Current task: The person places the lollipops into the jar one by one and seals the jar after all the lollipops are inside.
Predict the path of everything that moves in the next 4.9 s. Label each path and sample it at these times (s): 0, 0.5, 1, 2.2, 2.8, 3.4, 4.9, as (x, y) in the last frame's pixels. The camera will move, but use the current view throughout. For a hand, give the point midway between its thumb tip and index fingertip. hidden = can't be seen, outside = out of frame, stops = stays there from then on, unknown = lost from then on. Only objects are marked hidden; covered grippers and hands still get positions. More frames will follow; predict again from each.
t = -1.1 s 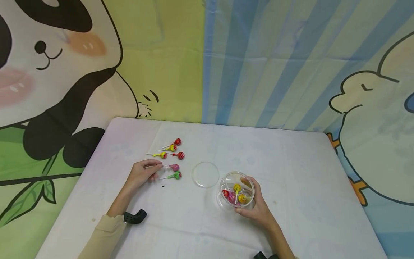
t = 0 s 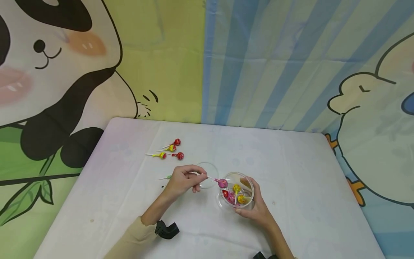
pink lollipop: (220, 182) (237, 192) (237, 200) stops
yellow lollipop: (160, 155) (160, 155) (160, 155) (160, 155) (160, 155) (160, 156) (205, 175)
left hand: (204, 178) (228, 189) (235, 196) (186, 172) (146, 156) (147, 157) (190, 175)

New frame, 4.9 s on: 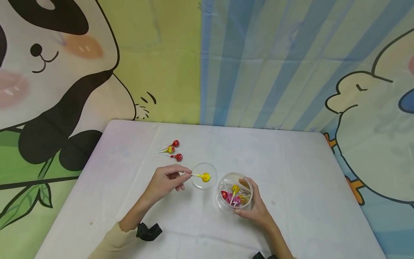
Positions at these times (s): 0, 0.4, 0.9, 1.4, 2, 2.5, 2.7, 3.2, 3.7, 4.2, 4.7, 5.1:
yellow lollipop: (202, 176) (219, 185) (232, 191) (233, 201) (230, 205) (228, 205) (222, 206) stops
yellow lollipop: (169, 150) (169, 150) (169, 150) (169, 150) (169, 150) (169, 150) (169, 150) (169, 150) (169, 150) (168, 152) (173, 159) (189, 168)
left hand: (188, 177) (205, 182) (220, 189) (230, 197) (231, 201) (231, 197) (227, 196) (171, 176) (157, 154) (157, 155) (162, 158) (176, 167)

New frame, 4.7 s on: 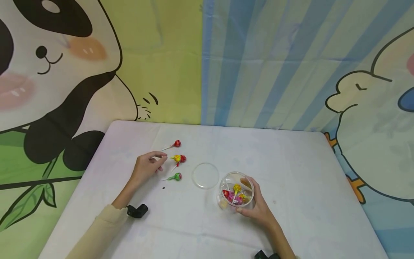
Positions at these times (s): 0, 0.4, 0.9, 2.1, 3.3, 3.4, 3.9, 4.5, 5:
yellow lollipop: (175, 158) (191, 166) (217, 179) (237, 198) hidden hidden hidden hidden hidden
left hand: (164, 158) (178, 166) (206, 179) (234, 198) (189, 172) (188, 171) (179, 162) (163, 146) (164, 148)

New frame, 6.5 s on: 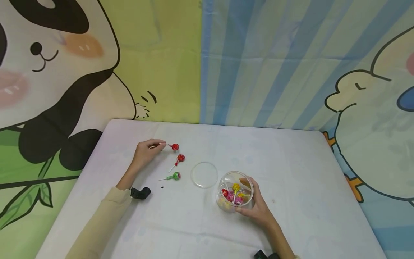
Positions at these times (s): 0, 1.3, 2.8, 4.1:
red lollipop: (173, 146) (233, 188) hidden (227, 191)
left hand: (163, 144) (230, 187) (230, 198) (160, 181)

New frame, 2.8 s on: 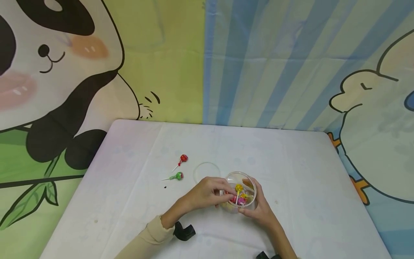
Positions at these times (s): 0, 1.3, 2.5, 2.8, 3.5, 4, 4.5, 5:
green lollipop: (177, 176) (177, 176) (178, 176) (181, 179) (199, 185) (207, 195) (235, 196) (231, 200)
left hand: (232, 199) (162, 181) (164, 179) (167, 178) (183, 181) (213, 193) (237, 191) (232, 194)

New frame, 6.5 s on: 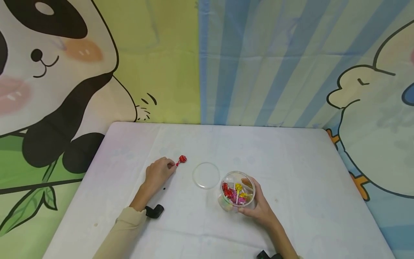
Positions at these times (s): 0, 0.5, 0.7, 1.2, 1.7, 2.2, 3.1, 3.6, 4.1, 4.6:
red lollipop: (181, 160) (179, 166) (185, 164) (208, 176) (228, 192) (231, 195) stops
clear round jar lid: (206, 176) (206, 176) (206, 176) (206, 176) (206, 176) (206, 176) (206, 176) (207, 175) (220, 172) (237, 187)
left hand: (173, 168) (174, 164) (179, 164) (202, 174) (229, 187) (230, 191) (203, 176) (205, 180) (219, 179) (235, 195)

